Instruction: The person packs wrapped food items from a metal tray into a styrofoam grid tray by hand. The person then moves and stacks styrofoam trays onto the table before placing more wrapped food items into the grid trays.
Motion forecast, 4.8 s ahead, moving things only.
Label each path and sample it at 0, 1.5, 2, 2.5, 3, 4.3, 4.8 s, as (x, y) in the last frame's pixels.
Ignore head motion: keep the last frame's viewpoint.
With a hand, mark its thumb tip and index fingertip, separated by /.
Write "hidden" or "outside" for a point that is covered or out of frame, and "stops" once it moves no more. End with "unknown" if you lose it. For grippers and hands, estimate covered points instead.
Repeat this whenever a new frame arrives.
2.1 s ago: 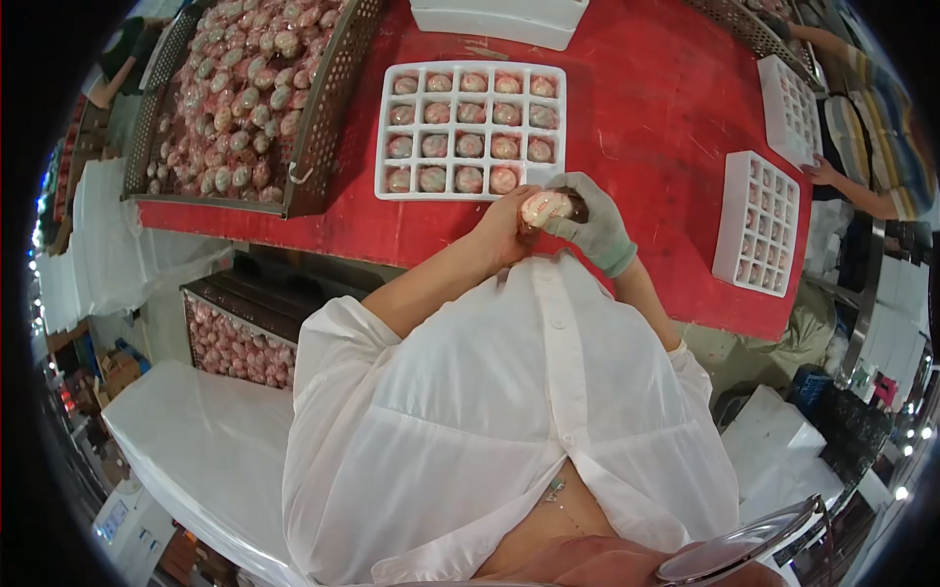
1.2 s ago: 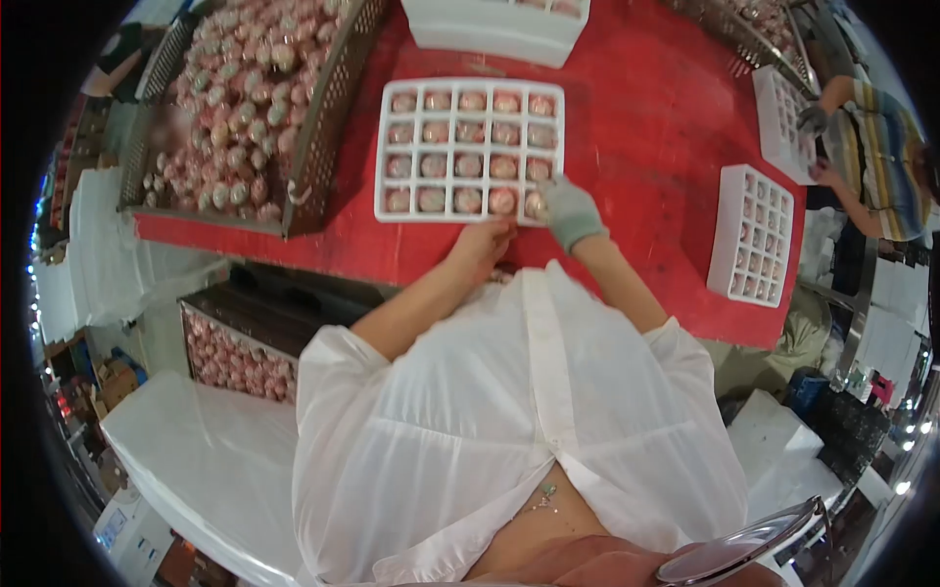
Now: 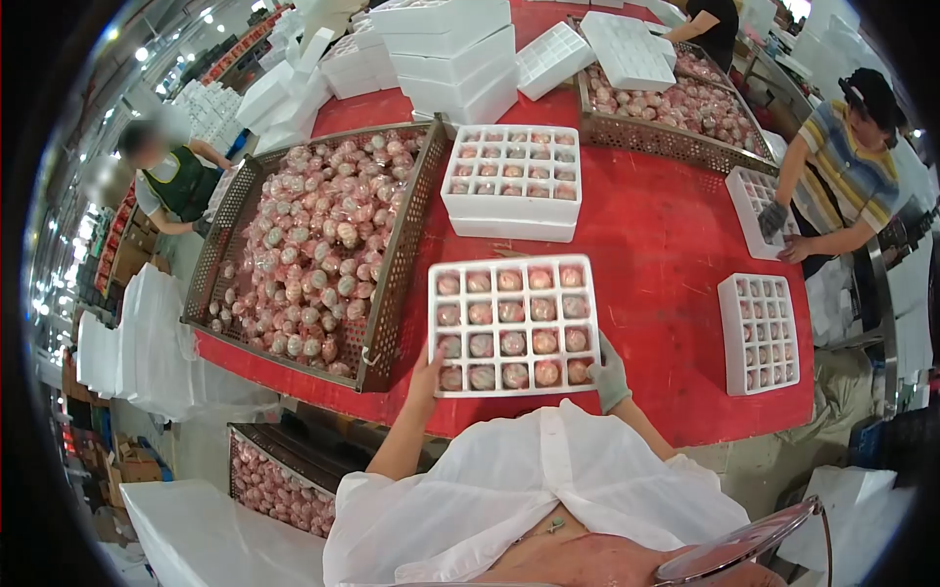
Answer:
filled styrofoam grid tray: (513, 326) (507, 146) stops
plastic-wrapped egg: (579, 371) (554, 166) (554, 166) hidden hidden hidden hidden
left hand: (442, 349)/(440, 335) (361, 144)/(378, 141) (194, 561)/outside outside outside (355, 565)/(352, 561) (308, 494)/(307, 491)
right hand: (591, 370)/(592, 328) (582, 263)/(581, 262) (563, 400)/(565, 365) (576, 406)/(561, 380) (573, 399)/(559, 369) (507, 445)/(512, 426) (339, 400)/(317, 376)

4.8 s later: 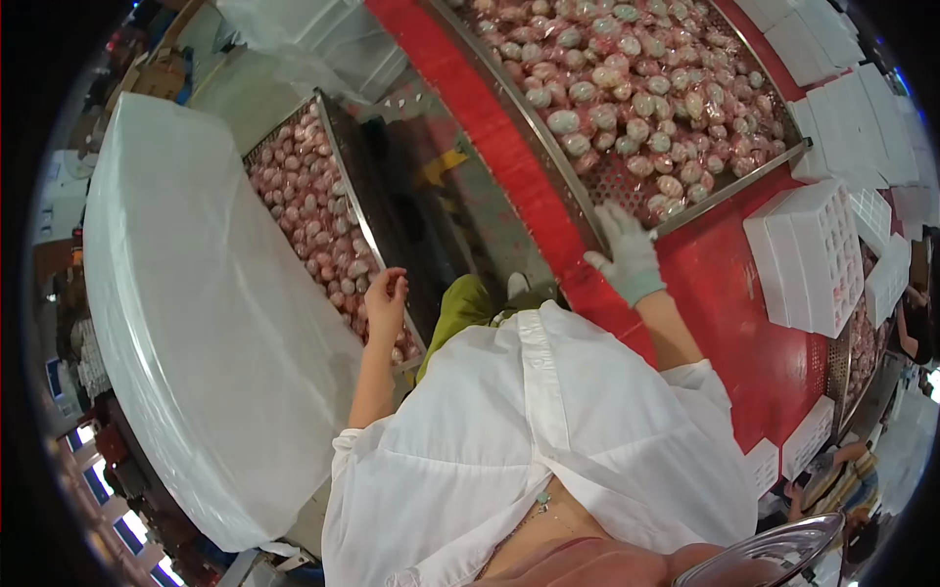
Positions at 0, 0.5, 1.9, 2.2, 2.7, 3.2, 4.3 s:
left hand: (401, 279)/(402, 273) (356, 151)/(360, 148) outside outside unknown
right hand: (594, 253)/(603, 210) (596, 236)/(602, 207) outside outside unknown

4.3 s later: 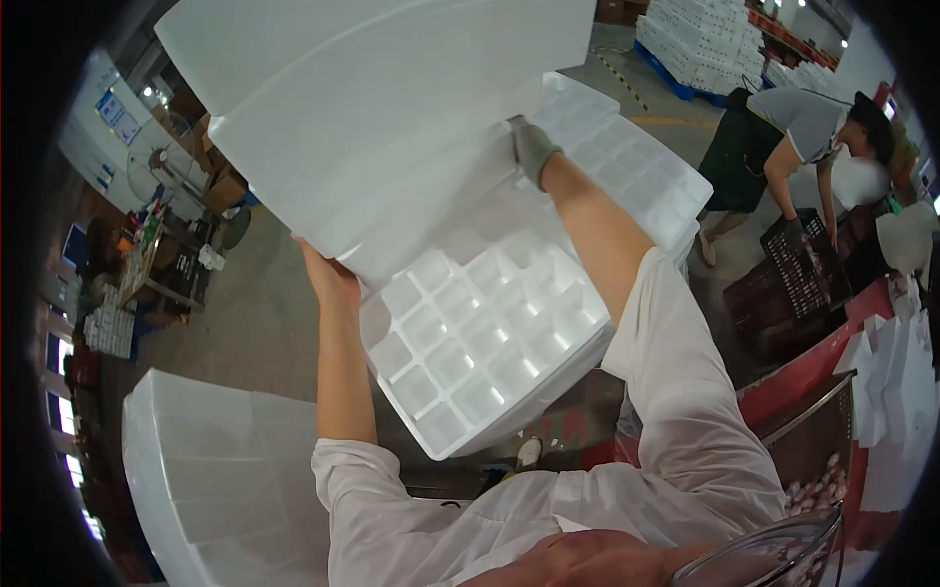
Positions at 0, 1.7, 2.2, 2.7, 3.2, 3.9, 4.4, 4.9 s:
left hand: (296, 233)/(311, 215) outside unknown

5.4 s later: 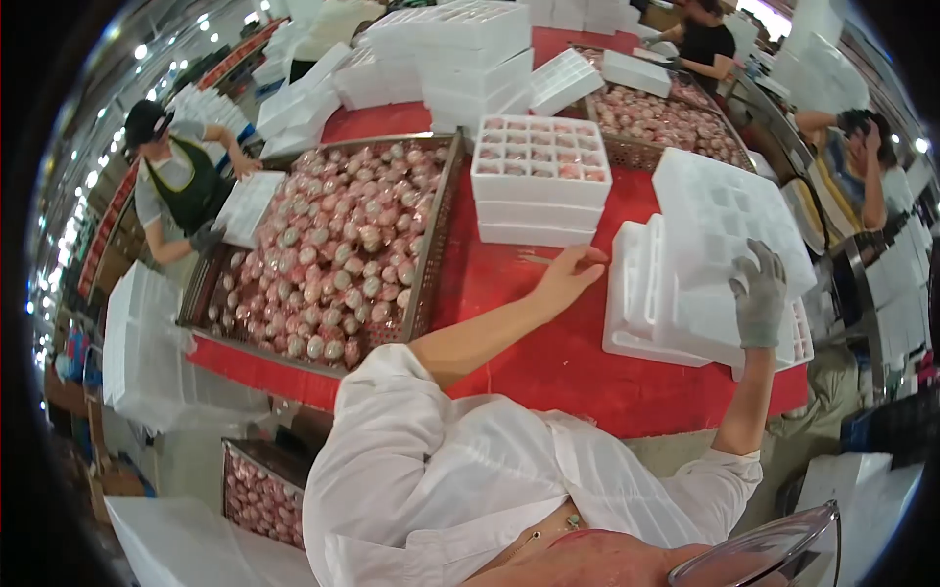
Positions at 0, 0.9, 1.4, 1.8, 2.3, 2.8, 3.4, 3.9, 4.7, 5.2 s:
white styrofoam grid tray: (730, 223) (532, 322) (535, 331) stops
plastic-wrapped egg: hidden hidden (339, 285) (388, 312) (414, 328) (428, 340) (472, 335) (487, 282) hidden hidden
left hand: (597, 268)/(598, 258) (344, 300)/(343, 284) (335, 281)/(334, 275) (374, 292)/(370, 287) (403, 305)/(398, 306) (440, 312)/(445, 321) (458, 334)/(466, 335) (478, 306)/(484, 296) (379, 282)/(368, 265) (368, 283)/(361, 266)
right hand: (737, 284)/(740, 259) (470, 366)/(468, 361) (463, 366)/(463, 349) (395, 328)/(397, 302) (406, 337)/(414, 321) (410, 348)/(421, 316) (462, 336)/(476, 319) (481, 286)/(492, 275) (480, 288)/(481, 286) (441, 289)/(447, 277)

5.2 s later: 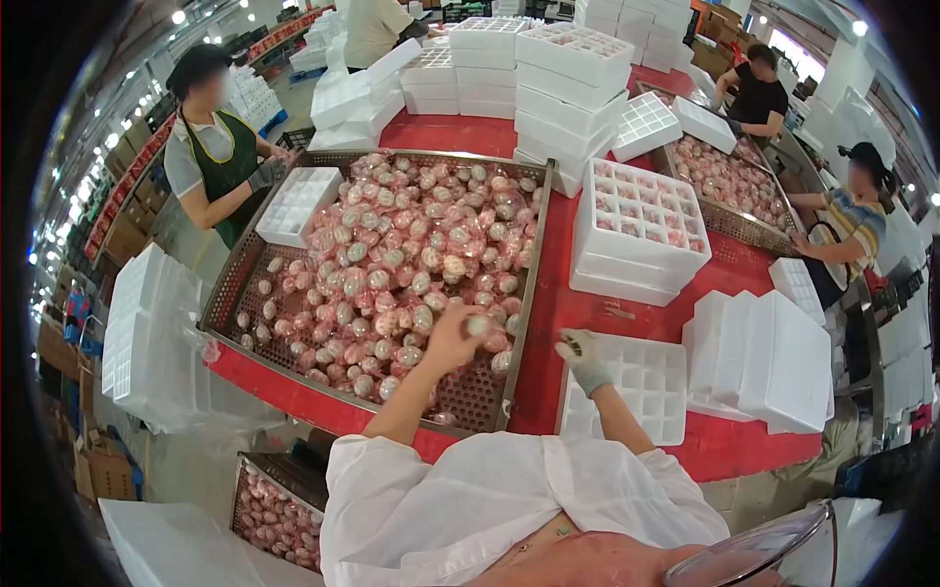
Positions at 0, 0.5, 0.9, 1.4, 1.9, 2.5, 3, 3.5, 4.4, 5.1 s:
plastic-wrapped egg: (477, 326) (550, 358) (556, 390) (621, 405) (633, 386) (621, 386) (615, 387) (620, 382) (620, 351) hidden
left hand: (486, 336)/(477, 315) (544, 375)/(539, 344) (561, 390)/(563, 372) (618, 409)/(615, 393) (614, 385)/(610, 387) (606, 364)/(602, 359) (604, 362)/(602, 365) (613, 378)/(615, 368) (606, 358)/(608, 345) (601, 414)/(608, 386)
right hand: (562, 349)/(565, 335) (554, 371)/(556, 346) (562, 405)/(569, 381) (622, 420)/(621, 390) (624, 399)/(637, 373) (615, 400)/(622, 378) (617, 397)/(613, 379) (613, 392)/(627, 368) (618, 357)/(625, 346) (602, 350)/(605, 349)

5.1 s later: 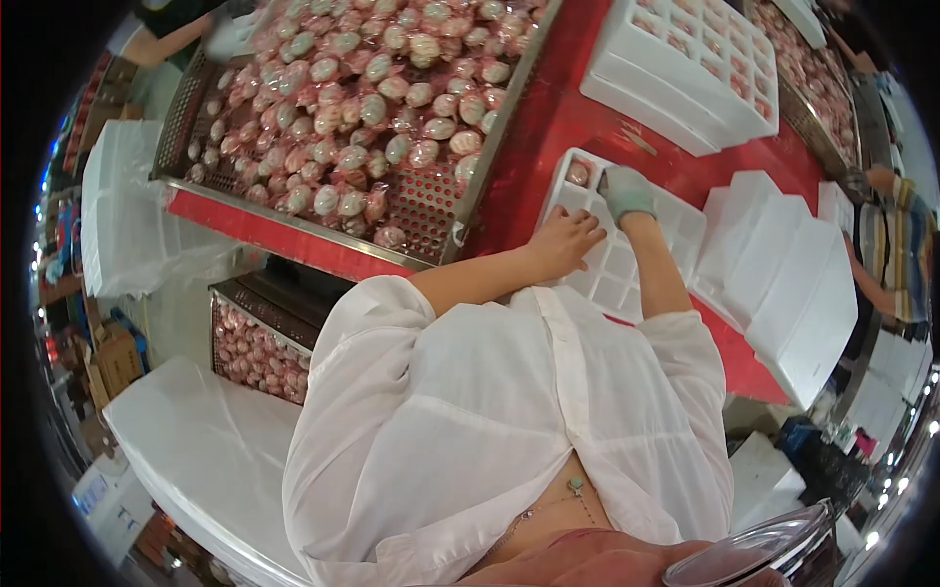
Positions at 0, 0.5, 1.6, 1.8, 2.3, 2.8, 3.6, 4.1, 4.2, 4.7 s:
plastic-wrapped egg: hidden hidden (581, 208) (596, 224) (623, 231) (626, 232) (625, 228) (610, 237) (606, 232) (628, 239)
left hand: (582, 267)/(601, 235) (457, 99)/(445, 82) (594, 239)/(589, 181) (596, 237)/(605, 188) (618, 254)/(629, 217) (610, 229)/(612, 209) (605, 182)/(600, 192) (609, 179)/(607, 195) (603, 190)/(603, 201) (618, 241)/(628, 220)
right hand: (605, 183)/(609, 182) (603, 185)/(606, 184) (566, 227)/(590, 188) (585, 246)/(606, 206) (604, 238)/(633, 215) (608, 252)/(633, 209) (604, 246)/(645, 219) (600, 262)/(612, 216) (598, 257)/(614, 212) (614, 255)/(636, 221)

